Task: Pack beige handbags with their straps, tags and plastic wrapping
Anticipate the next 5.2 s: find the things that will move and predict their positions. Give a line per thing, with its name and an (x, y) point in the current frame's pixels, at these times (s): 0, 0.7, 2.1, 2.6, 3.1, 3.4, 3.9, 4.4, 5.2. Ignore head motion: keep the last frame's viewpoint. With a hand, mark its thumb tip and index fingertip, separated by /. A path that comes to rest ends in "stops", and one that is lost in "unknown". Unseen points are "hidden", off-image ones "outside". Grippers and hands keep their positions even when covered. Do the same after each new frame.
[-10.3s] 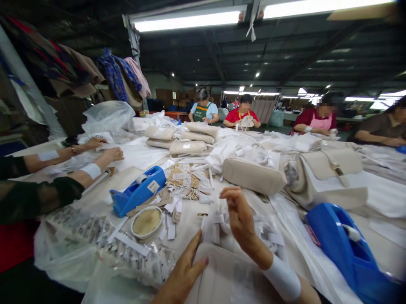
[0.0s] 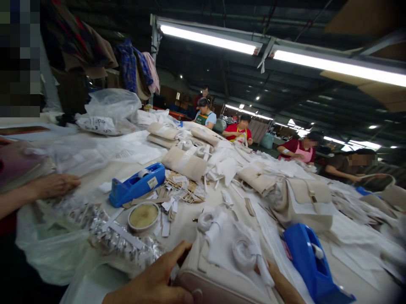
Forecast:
beige handbag with wrapped straps: (225, 270) (229, 263) (210, 260) (198, 258) (213, 266) (218, 273) (222, 270) (217, 260) (217, 260)
left hand: outside/(198, 247) (199, 277)/(203, 258) (205, 248)/(209, 253) (190, 239)/(199, 233) (197, 273)/(198, 243) (202, 262)/(197, 250) (198, 259)/(197, 251) (195, 257)/(197, 251) (197, 258)/(198, 248)

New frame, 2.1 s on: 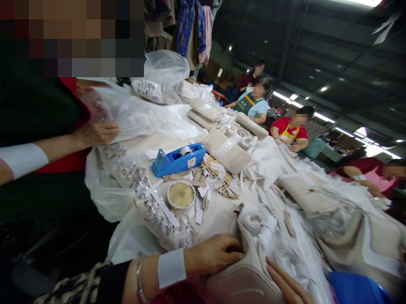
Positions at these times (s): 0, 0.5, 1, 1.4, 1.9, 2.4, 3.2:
beige handbag with wrapped straps: (251, 274) (247, 275) (269, 297) outside outside (267, 286) (269, 288)
left hand: (247, 259)/(246, 263) (240, 249)/(245, 242) outside/(247, 256) (257, 288)/(246, 265) (253, 283)/(245, 266) (243, 271)/(240, 261) (243, 273)/(243, 260)

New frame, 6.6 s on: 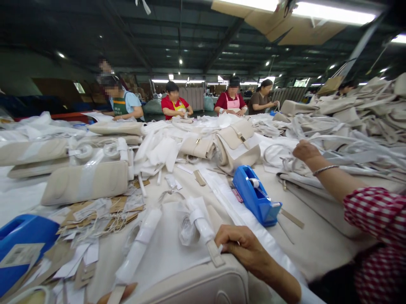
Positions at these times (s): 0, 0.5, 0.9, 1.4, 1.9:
beige handbag with wrapped straps: (181, 279) (169, 301) outside outside (188, 301)
right hand: (220, 247)/(221, 258) (245, 241)/(232, 237) outside/(201, 276) (209, 293)/(203, 285) (253, 291)/(248, 257)

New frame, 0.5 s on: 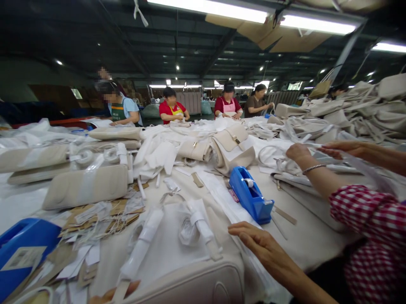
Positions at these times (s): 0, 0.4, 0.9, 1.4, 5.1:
beige handbag with wrapped straps: (169, 290) outside (170, 303) (186, 292) (180, 245)
right hand: (238, 234)/(227, 232) (208, 295)/(197, 266) (206, 282)/(200, 274) (246, 281)/(242, 250) (205, 211)/(210, 215)

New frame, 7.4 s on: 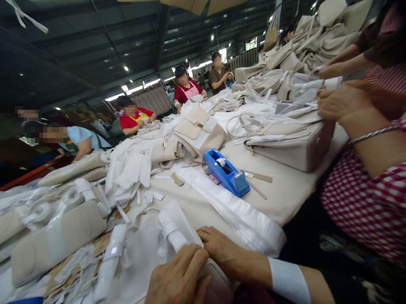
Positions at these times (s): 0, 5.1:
beige handbag with wrapped straps: (159, 270) (80, 303)
left hand: (203, 272)/(209, 263) outside/(59, 300)

